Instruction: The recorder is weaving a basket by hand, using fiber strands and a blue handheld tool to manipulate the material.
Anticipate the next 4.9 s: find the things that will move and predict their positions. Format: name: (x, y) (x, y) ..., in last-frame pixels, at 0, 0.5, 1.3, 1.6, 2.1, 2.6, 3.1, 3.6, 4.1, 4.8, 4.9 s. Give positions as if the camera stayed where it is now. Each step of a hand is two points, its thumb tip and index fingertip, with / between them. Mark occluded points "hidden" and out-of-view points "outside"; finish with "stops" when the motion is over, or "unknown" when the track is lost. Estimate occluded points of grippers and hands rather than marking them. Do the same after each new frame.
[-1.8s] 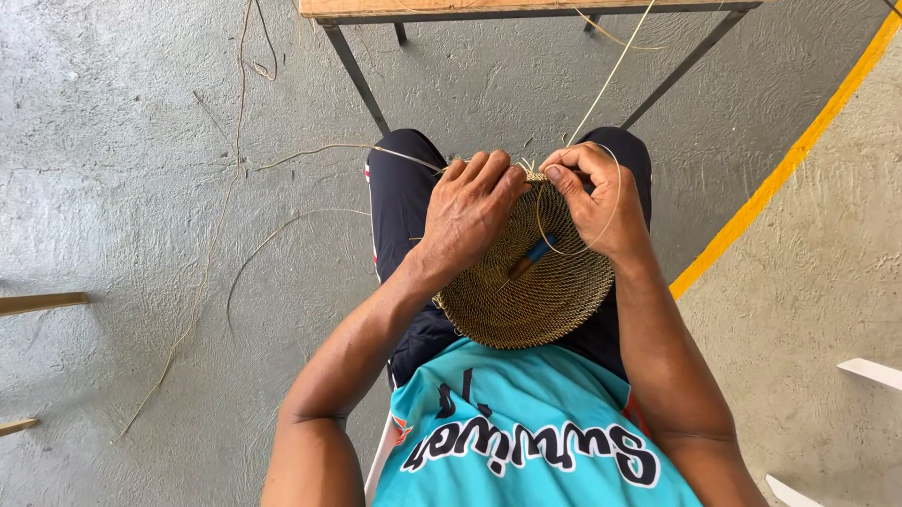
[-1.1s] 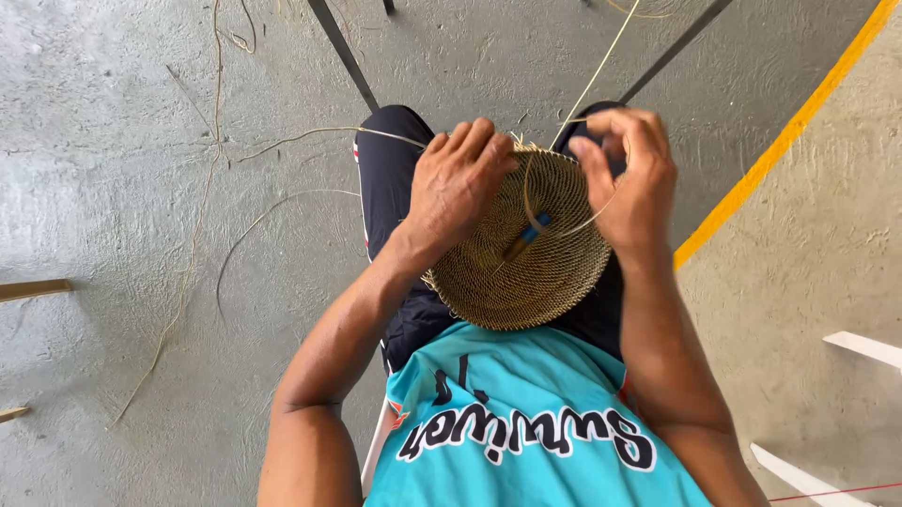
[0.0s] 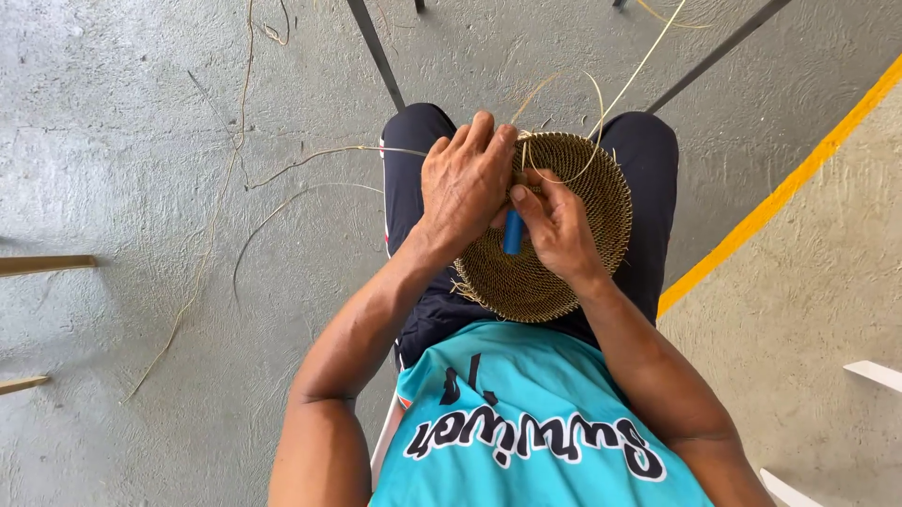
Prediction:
round woven basket: (543, 228) (542, 231) (543, 239) (546, 236) (536, 235) (535, 244) stops
blue-handled awl: (516, 217) (510, 218) (520, 224) (515, 224) (523, 242) (525, 257) stops
long brown vine strand: (345, 148) (346, 154) (349, 162) (351, 162) (341, 147) (366, 114) (366, 183) (378, 190) (368, 149) (365, 134) (352, 130)
left hand: (508, 158)/(504, 136) (509, 155)/(500, 141) (511, 158)/(500, 146) (514, 159)/(501, 153) (511, 150)/(498, 139) (544, 179)/(532, 153) (543, 174)/(512, 167) (545, 170)/(532, 155) (531, 185)/(554, 161) (533, 158)/(535, 148) (535, 152)/(528, 141)
right hand: (517, 191)/(506, 182) (518, 193)/(500, 193) (525, 196)/(506, 194) (515, 200)/(501, 193) (510, 243)/(515, 222) (570, 167)/(582, 158) (571, 168)/(582, 162) (573, 166)/(580, 159) (572, 165)/(580, 160) (572, 164)/(568, 156) (569, 167)/(565, 158)

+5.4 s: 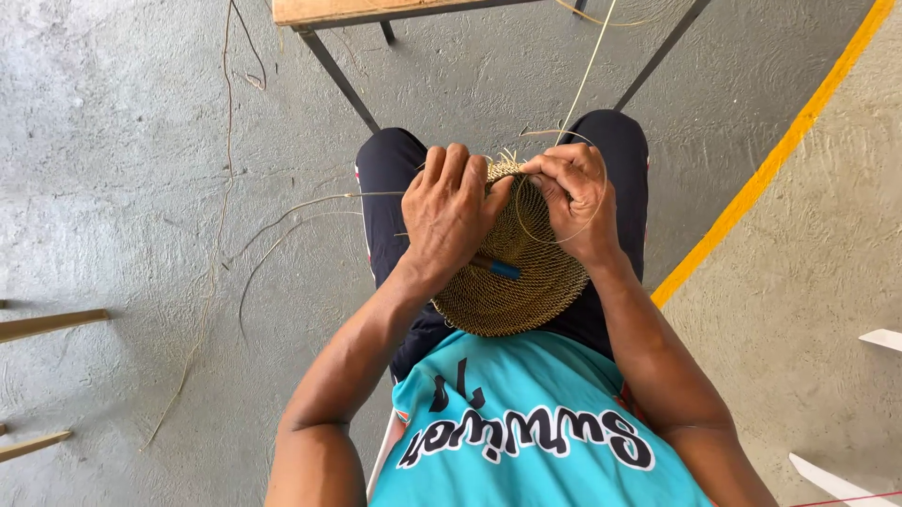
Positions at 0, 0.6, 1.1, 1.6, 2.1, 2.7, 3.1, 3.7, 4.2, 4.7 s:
pale weaving fiber strand: (555, 242) (563, 114) (645, 106) (551, 217) (551, 219) (552, 220) (543, 201) (553, 75) (498, 102) (624, 162)
long brown vine strand: (321, 199) (324, 170) (325, 167) (329, 189) (324, 189) (324, 190) (326, 190) (325, 183) (319, 198) (319, 192)
left hand: (509, 183)/(481, 169) (497, 177)/(505, 148) (495, 167)/(506, 145) (497, 185)/(506, 159) (493, 182)/(502, 157) (494, 184)/(502, 159) (494, 176)/(502, 155) (496, 179)/(506, 156) (493, 174)/(514, 147) (483, 177)/(505, 150)
right hand: (528, 177)/(523, 168) (516, 173)/(522, 159) (793, 40)/(789, 40) (561, 123)/(565, 117) (552, 123)/(554, 120) (552, 123)/(554, 120) (528, 143)/(523, 145) (531, 147)/(538, 146) (528, 151)/(533, 144) (752, 138)/(752, 146)

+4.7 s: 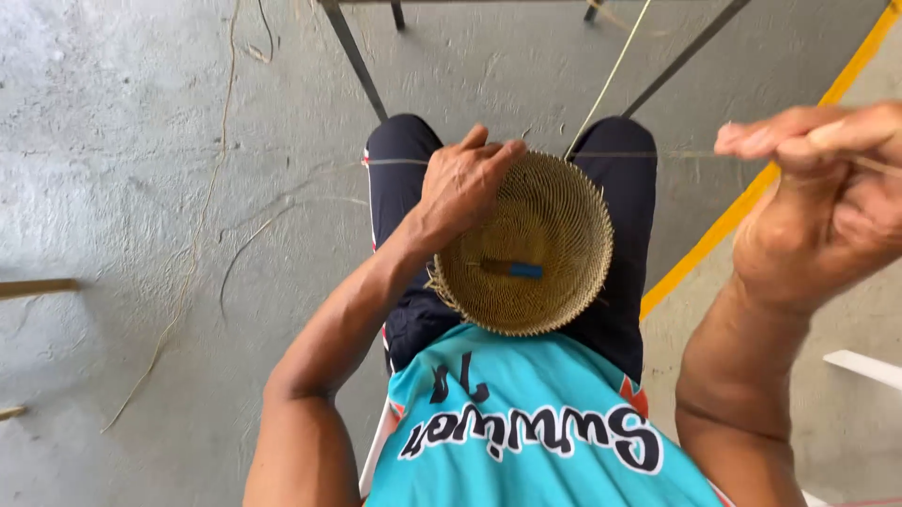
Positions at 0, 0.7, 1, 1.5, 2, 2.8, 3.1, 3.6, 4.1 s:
pale weaving fiber strand: (662, 155) (557, 211) (561, 212) (559, 200) (552, 83) (504, 143) (575, 196) (544, 218) (550, 213)
long brown vine strand: (328, 170) (328, 176) (333, 178) (330, 175) (326, 177) (324, 186) (321, 190) (315, 166) (323, 188)
left hand: (494, 172)/(519, 147) (501, 171)/(510, 146) (501, 173)/(507, 148) (504, 178)/(514, 149) (505, 182)/(518, 151) (493, 178)/(510, 150) (491, 173)/(501, 154) (498, 171)/(515, 128) (495, 180)/(509, 144)
right hand: (782, 142)/(777, 152) (547, 133)/(544, 131) (544, 134)/(542, 133) (530, 147)/(526, 146) (530, 142)/(531, 142) (554, 176)/(558, 177) (671, 201)/(663, 224) (542, 133)/(542, 122) (535, 133)/(534, 129)

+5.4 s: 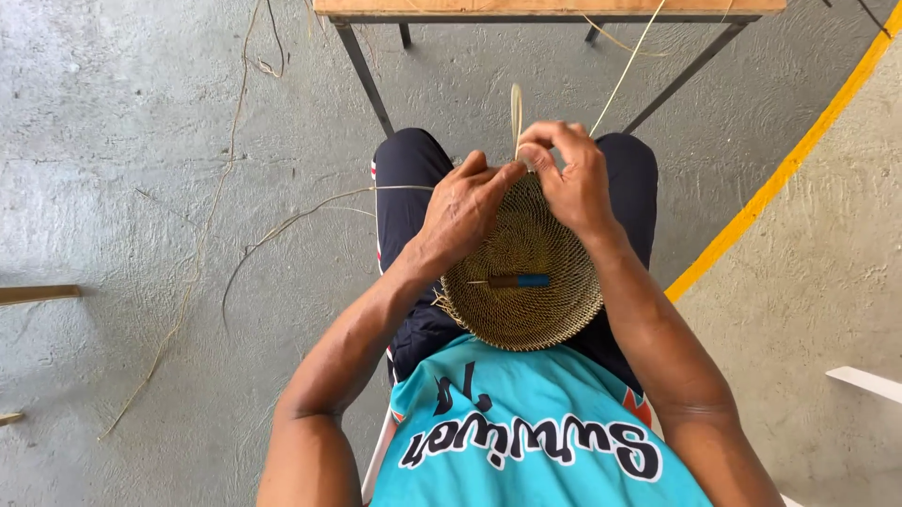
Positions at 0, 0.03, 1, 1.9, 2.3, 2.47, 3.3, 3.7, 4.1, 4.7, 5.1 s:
pale weaving fiber strand: (516, 101) (514, 96) (573, 215) (556, 233) (564, 225) (565, 214) (531, 205) (567, 234) (558, 266) (562, 233) (560, 229)
long brown vine strand: (335, 196) (336, 195) (331, 203) (341, 184) (343, 180) (344, 182) (350, 188) (339, 191) (337, 167) (342, 171) (345, 173)
left hand: (498, 194)/(522, 157) (498, 194)/(521, 158) (497, 179)/(510, 154) (512, 189)/(527, 127) (517, 186)/(523, 147) (520, 187)/(521, 164) (520, 181)/(513, 174) (518, 184)/(506, 179) (524, 186)/(515, 175) (519, 188)/(525, 161) (522, 188)/(524, 165)
right hand: (525, 148)/(529, 137) (529, 145)/(534, 130) (654, 236)/(647, 255) (543, 157)/(547, 151) (538, 164)/(539, 160) (535, 165)/(537, 157) (538, 229)/(543, 229) (633, 290)/(640, 288) (619, 192)/(614, 173) (543, 163)/(549, 158) (537, 170)/(538, 164)

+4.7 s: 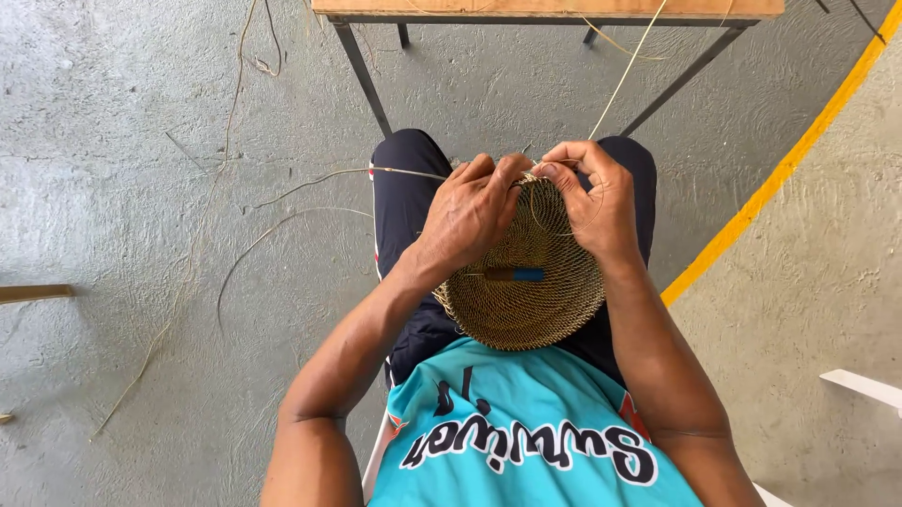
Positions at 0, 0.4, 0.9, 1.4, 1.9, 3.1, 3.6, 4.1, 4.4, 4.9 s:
pale weaving fiber strand: (561, 235) (559, 232) (546, 231) (562, 229) (561, 226) (542, 189) (531, 195) (554, 246) (554, 214) (561, 216)
long brown vine strand: (338, 172) (341, 174) (344, 173) (328, 229) (339, 232) (347, 219) (342, 222) (335, 238) (326, 241) (326, 237)
left hand: (518, 190)/(524, 162) (520, 190)/(523, 167) (522, 193)/(522, 169) (515, 199)/(481, 193) (525, 189)/(491, 178) (521, 177)/(515, 172) (518, 177)/(512, 169) (512, 186)/(507, 182) stops
right hand: (542, 165)/(548, 160) (536, 172)/(537, 166) (540, 184)/(543, 169) (555, 186)/(563, 179) (552, 186)/(562, 180) (531, 214)/(539, 203) (529, 245)/(526, 245) (586, 172)/(586, 164) (546, 154)/(547, 145) (541, 158)/(545, 154)

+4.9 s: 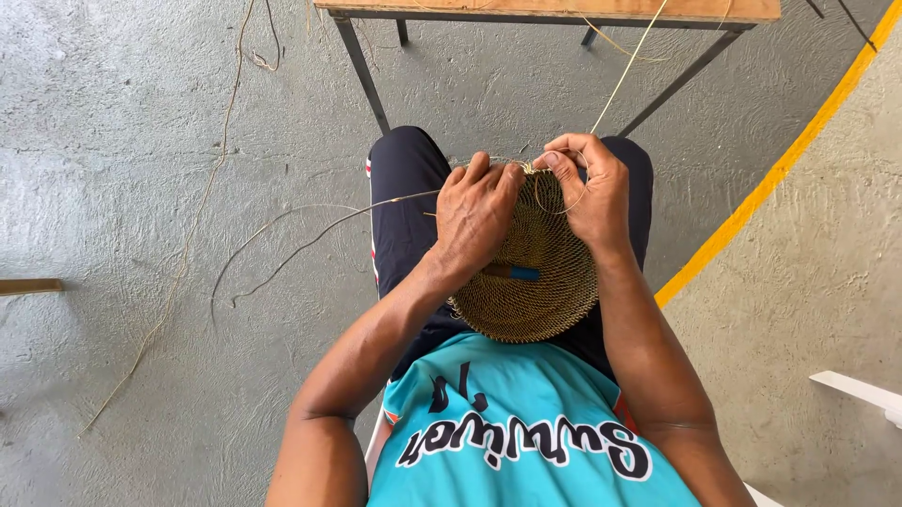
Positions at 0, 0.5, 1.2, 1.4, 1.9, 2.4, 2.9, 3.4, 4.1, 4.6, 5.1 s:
pale weaving fiber strand: (562, 213) (563, 149) (544, 224) (545, 235) (547, 207) (548, 213) (548, 189) (550, 142) (534, 241) (533, 257) (533, 257)
long brown vine strand: (327, 230) (335, 221) (328, 227) (333, 224) (329, 233) (333, 232) (335, 232) (336, 231) (332, 260) (317, 214) (328, 235)
left hand: (515, 186)/(512, 175) (515, 169)/(507, 165) (516, 184)/(514, 173) (508, 185)/(508, 171) (503, 193)/(509, 171) (504, 193)/(517, 165) (499, 194)/(509, 169) (504, 190)/(507, 169) (488, 183)/(486, 173) (516, 195)/(507, 172) (493, 192)/(473, 185)
right hand: (543, 154)/(548, 150) (536, 186)/(540, 176) (556, 292)/(559, 290) (591, 214)/(596, 205) (536, 147)/(538, 143) (529, 158)/(532, 154) (523, 164)/(522, 163) (518, 194)/(523, 186) (594, 292)/(579, 293) (548, 187)/(558, 179) (563, 191)/(576, 180)

